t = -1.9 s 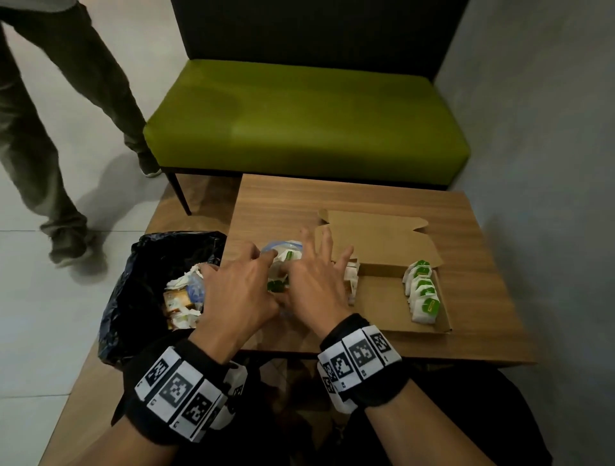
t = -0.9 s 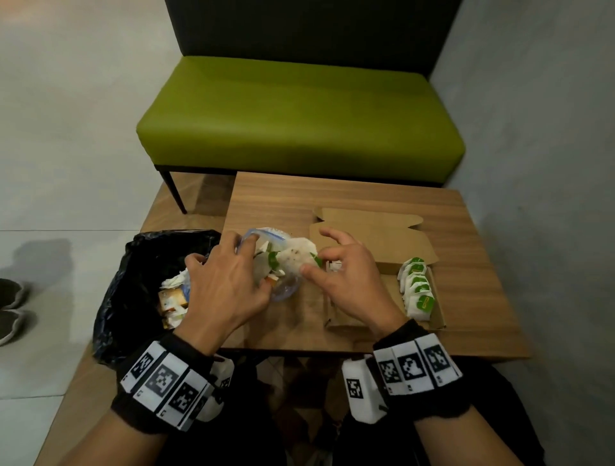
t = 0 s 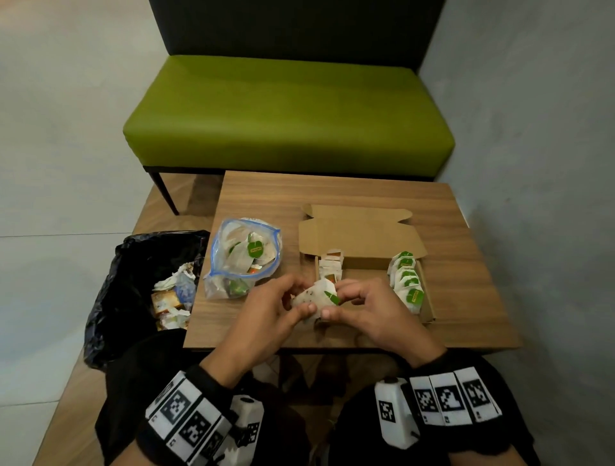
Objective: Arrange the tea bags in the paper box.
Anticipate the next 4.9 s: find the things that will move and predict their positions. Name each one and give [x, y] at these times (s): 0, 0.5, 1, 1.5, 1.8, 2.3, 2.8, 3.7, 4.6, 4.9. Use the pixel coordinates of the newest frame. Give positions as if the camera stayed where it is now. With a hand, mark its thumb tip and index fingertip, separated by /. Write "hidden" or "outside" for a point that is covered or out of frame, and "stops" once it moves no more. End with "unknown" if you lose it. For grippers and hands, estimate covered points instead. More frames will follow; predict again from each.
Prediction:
tea bag with green tag: [323, 294] [344, 288] [328, 296] [331, 286] [330, 289] [406, 276] [411, 309] stops
tea bag with orange tag: [307, 302] hidden hidden hidden hidden [301, 301] [300, 303] [299, 300] [294, 299] [290, 287]
left hand: [314, 304]/[316, 285] [288, 299]/[282, 286] [323, 291]/[331, 271] [322, 283]/[329, 278] [323, 282]/[330, 278] [305, 309]/[305, 283] [306, 313]/[305, 288] [301, 308]/[288, 285] [302, 287]/[294, 308] [288, 275]/[294, 277]
right hand: [321, 310]/[323, 311] [347, 286]/[353, 310] [329, 294]/[332, 306] [323, 296]/[329, 292] [332, 293]/[333, 289] [410, 279]/[412, 277] [413, 317]/[419, 308] [408, 289]/[417, 271] [324, 298]/[321, 303] [333, 291]/[327, 303]

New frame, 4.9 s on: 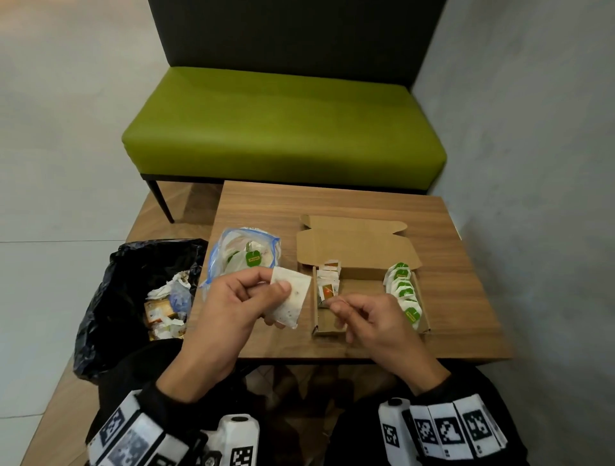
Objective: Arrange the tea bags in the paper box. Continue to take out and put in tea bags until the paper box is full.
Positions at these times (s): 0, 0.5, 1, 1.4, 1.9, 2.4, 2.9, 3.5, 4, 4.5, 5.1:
clear zip bag with blue seal: [242, 258] [242, 258] [242, 258] [242, 258] [242, 258] [242, 258] [242, 258] [242, 258] [249, 271] stops
tea bag with orange tag: [289, 297] [295, 282] [303, 295] [313, 306] [329, 302] [329, 301] [328, 302] hidden hidden [329, 301] [329, 301]
left hand: [289, 285]/[294, 287] [296, 277]/[295, 277] [301, 298]/[303, 294] [311, 312]/[315, 305] [318, 302]/[325, 298] [319, 316]/[318, 303] [320, 318]/[316, 308] [237, 248]/[235, 241] [247, 283]/[230, 255] [255, 302]/[249, 262] [245, 292]/[232, 249]
right hand: [332, 301]/[325, 313] [298, 319]/[302, 331] [306, 323]/[309, 306] [313, 312]/[328, 305] [333, 305]/[336, 309] [332, 296]/[337, 301] [334, 306]/[331, 293] [314, 264]/[308, 255] [263, 296]/[277, 287] [262, 284]/[255, 261] [261, 277]/[266, 276]

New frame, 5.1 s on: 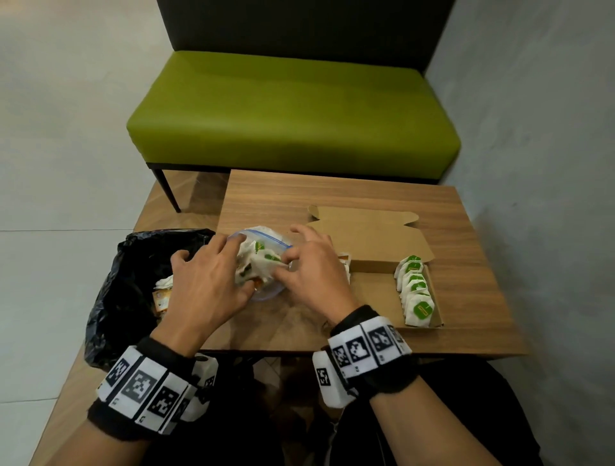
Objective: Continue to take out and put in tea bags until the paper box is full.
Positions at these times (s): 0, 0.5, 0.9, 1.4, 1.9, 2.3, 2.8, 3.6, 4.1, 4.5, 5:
clear zip bag with blue seal: [261, 261] [247, 255] stops
tea bag with green tag: [269, 261] [323, 274] [332, 292] [357, 263] [366, 247] [362, 257] [342, 285] [351, 288] [434, 295] [420, 313] [417, 312]
tea bag with green tag and loose string: hidden [316, 281] [320, 300] [308, 289] [314, 305] hidden hidden [279, 288] stops
left hand: [254, 285]/[240, 240] [311, 282]/[303, 252] [328, 295]/[328, 290] [306, 286]/[311, 268] [313, 297]/[315, 285] [303, 293]/[304, 279] [319, 289]/[317, 267] [327, 297]/[329, 295] [335, 311]/[334, 295] stops
right hand: [269, 270]/[275, 268] [322, 284]/[331, 287] [339, 292]/[336, 287] [371, 260]/[363, 256] [382, 239]/[377, 234] [373, 249]/[368, 245] [346, 277]/[345, 263] [360, 287]/[359, 288] [439, 299]/[441, 294] [424, 319]/[420, 312] [420, 317]/[421, 306]

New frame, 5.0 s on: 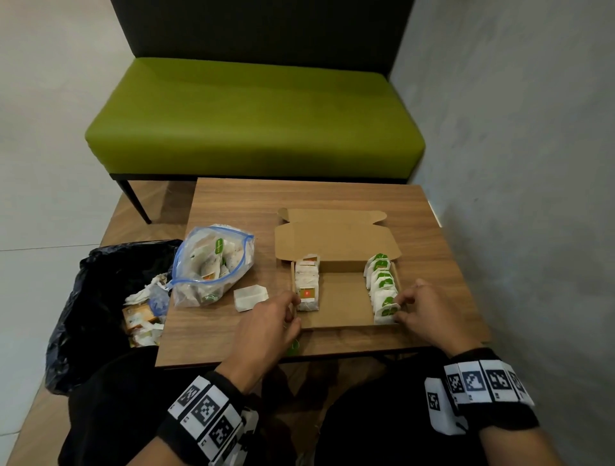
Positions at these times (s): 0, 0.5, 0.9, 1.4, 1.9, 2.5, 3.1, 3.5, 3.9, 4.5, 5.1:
tea bag with green tag and loose string: [251, 297] [251, 297] [251, 297] [251, 297] [256, 296] [261, 301] [275, 306] [280, 315] [291, 347] [297, 344] [292, 316]
left hand: [302, 315]/[304, 298] [301, 315]/[303, 298] [301, 315]/[303, 297] [292, 303]/[292, 292] [254, 314]/[252, 300] [256, 308]/[251, 314] [266, 312]/[277, 308] [269, 311]/[282, 315] [285, 348]/[287, 342] [293, 342]/[304, 344] [284, 303]/[301, 314]
right hand: [390, 314]/[390, 303] [389, 303]/[387, 295] [372, 316]/[388, 287] [363, 306]/[392, 281] [278, 366]/[281, 344] [284, 322]/[281, 308] [295, 362]/[300, 355] [321, 347]/[322, 338] [357, 276]/[359, 274] [339, 314]/[340, 303] [308, 361]/[305, 355]

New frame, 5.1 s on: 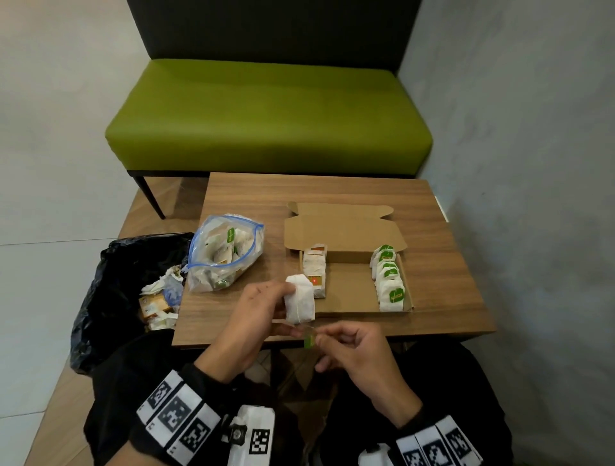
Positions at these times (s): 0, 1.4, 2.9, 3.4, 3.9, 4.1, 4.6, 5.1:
tea bag with green tag and loose string: [300, 299] [320, 326] [355, 279] [359, 264] [359, 259] stops
left hand: [292, 286]/[307, 296] [322, 309]/[325, 322] [344, 307]/[343, 290] [340, 318]/[341, 297] [341, 317]/[341, 296] [341, 317]/[341, 295] [341, 318]/[342, 295] [242, 253]/[242, 244]
right hand: [314, 340]/[312, 334] [332, 296]/[329, 288] [362, 273]/[360, 270] [360, 257]/[362, 254] [363, 250]/[361, 243] [367, 246]/[362, 244] [368, 248]/[361, 241] [379, 245]/[374, 234]

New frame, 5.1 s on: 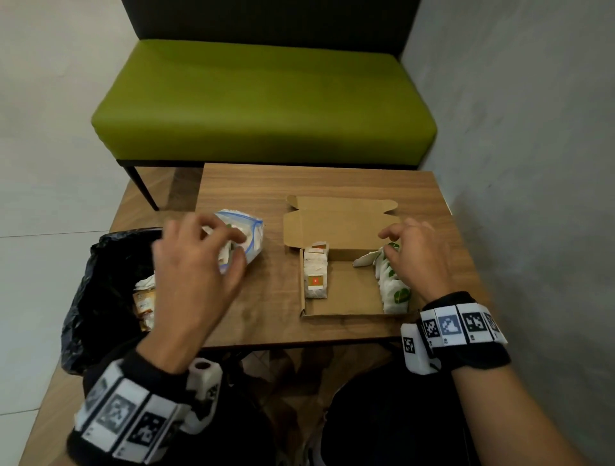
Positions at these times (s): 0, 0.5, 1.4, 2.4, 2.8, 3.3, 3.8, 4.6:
left hand: [239, 254]/[239, 245] [227, 261]/[222, 246] [228, 260]/[219, 236] [341, 321]/[346, 314] [357, 261]/[351, 238] [359, 248]/[359, 249] [361, 257]/[361, 260] [356, 251]/[352, 254]
right hand: [384, 242]/[379, 231] [374, 250]/[366, 244] [367, 246]/[367, 240] [357, 248]/[356, 247] [366, 258]/[362, 255] [370, 256]/[370, 247] [380, 246]/[379, 246] [394, 243]/[392, 246]

